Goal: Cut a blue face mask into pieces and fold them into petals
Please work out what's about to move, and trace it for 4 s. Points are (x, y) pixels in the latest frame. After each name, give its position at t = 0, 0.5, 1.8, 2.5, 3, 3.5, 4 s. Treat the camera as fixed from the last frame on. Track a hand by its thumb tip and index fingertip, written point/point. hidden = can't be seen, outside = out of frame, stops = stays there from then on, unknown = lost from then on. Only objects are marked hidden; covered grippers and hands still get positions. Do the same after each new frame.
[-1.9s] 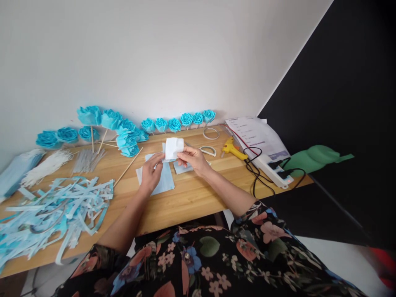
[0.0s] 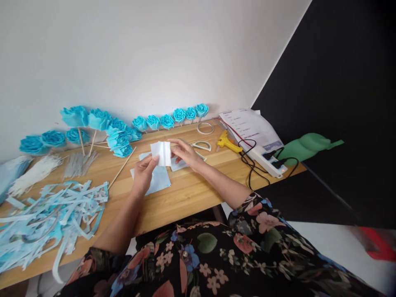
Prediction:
small pale blue mask piece: (161, 153) (159, 153) (165, 157) (162, 159) (167, 161) (180, 143) (180, 160)
left hand: (159, 158)/(161, 164) (154, 156)/(156, 163) (163, 158)/(161, 162) (159, 156)/(159, 161) (165, 159)/(163, 160) (182, 175)/(183, 170) (188, 188)/(189, 175)
right hand: (170, 150)/(167, 141) (170, 160)/(166, 138) (168, 157)/(163, 144) (169, 155)/(164, 151) (168, 154)/(169, 155) (184, 137)/(184, 140) (181, 157)/(180, 158)

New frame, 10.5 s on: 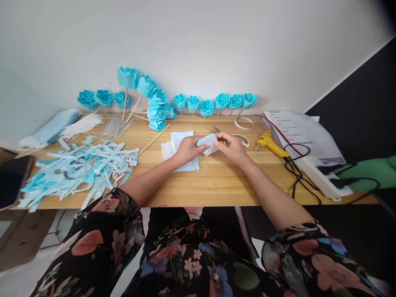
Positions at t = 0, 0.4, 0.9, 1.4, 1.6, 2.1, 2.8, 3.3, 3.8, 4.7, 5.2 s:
stack of small blue mask pieces: (208, 144) (207, 143) (213, 147) (213, 138) (209, 143) (209, 145) (209, 144) (211, 143) (209, 149) (208, 142) (207, 142)
right hand: (214, 142)/(213, 141) (213, 142)/(215, 142) (213, 142)/(212, 141) (214, 141)/(219, 118) (214, 145)/(211, 128) (212, 147)/(206, 136) (212, 147)/(212, 145) (210, 146)/(211, 143) (213, 142)/(214, 145) (218, 136)/(215, 137) (213, 142)/(211, 138)

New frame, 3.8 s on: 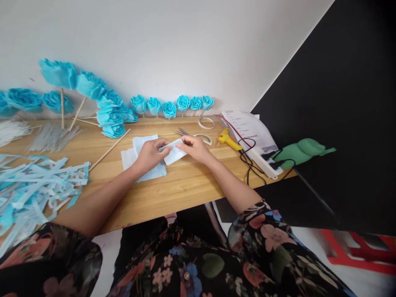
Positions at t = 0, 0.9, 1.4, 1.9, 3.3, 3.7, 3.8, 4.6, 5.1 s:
stack of small blue mask pieces: (174, 152) (172, 145) (171, 145) (172, 148) (175, 152) (172, 140) (172, 140) (174, 148) (171, 140)
left hand: (172, 147)/(171, 150) (175, 145)/(170, 146) (175, 146)/(170, 146) (174, 145)/(170, 147) (174, 147)/(171, 150) (168, 138)/(165, 141) (168, 139)/(166, 141) (173, 147)/(169, 151) (170, 142)/(166, 147)
right hand: (176, 145)/(178, 147) (181, 138)/(179, 139) (176, 145)/(175, 140) (175, 146)/(174, 144) (175, 147)/(176, 146) (174, 148)/(176, 149) (175, 147)/(177, 148) (179, 142)/(178, 143) (181, 139)/(180, 140)

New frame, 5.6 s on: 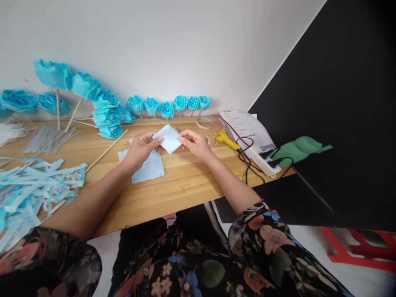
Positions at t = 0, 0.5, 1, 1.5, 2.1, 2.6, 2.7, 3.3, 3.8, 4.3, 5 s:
stack of small blue mask pieces: (168, 139) (168, 144) (169, 143) (168, 143) (168, 139) (166, 141) (167, 141) (168, 139) (165, 144) (170, 143) (173, 155)
left hand: (166, 138)/(163, 143) (160, 141)/(161, 141) (160, 141)/(159, 142) (160, 140)/(160, 140) (166, 142)/(166, 135) (164, 137)/(161, 139) (163, 137)/(161, 139) (164, 139)/(162, 139) (157, 139)/(157, 138) (163, 142)/(166, 136) (152, 136)/(157, 129)
right hand: (178, 139)/(177, 139) (182, 141)/(175, 140) (181, 139)/(174, 133) (180, 139)/(173, 136) (179, 139)/(176, 137) (176, 139)/(172, 131) (174, 141)/(171, 131) (177, 138)/(179, 139) (179, 142)/(173, 142) (174, 145)/(173, 126) (181, 149)/(172, 143)

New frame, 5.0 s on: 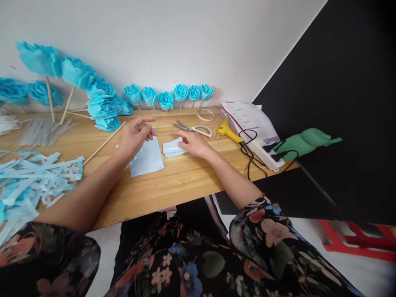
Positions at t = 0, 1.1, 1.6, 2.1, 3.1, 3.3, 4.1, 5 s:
stack of small blue mask pieces: (173, 148) (175, 148) (169, 133) (171, 142) (168, 135) (168, 134) (169, 137) (169, 137)
left hand: (151, 128)/(155, 121) (166, 137)/(169, 131) (167, 137)/(163, 115) (168, 146)/(167, 122) (167, 139)/(169, 130) (168, 134)/(163, 132) (171, 134)/(169, 135) (169, 136)/(167, 138)
right hand: (181, 142)/(172, 136) (181, 146)/(178, 144) (173, 140)/(171, 129) (175, 144)/(166, 133) (172, 143)/(172, 135) (170, 142)/(169, 135) (176, 133)/(173, 123) (179, 129)/(180, 128)

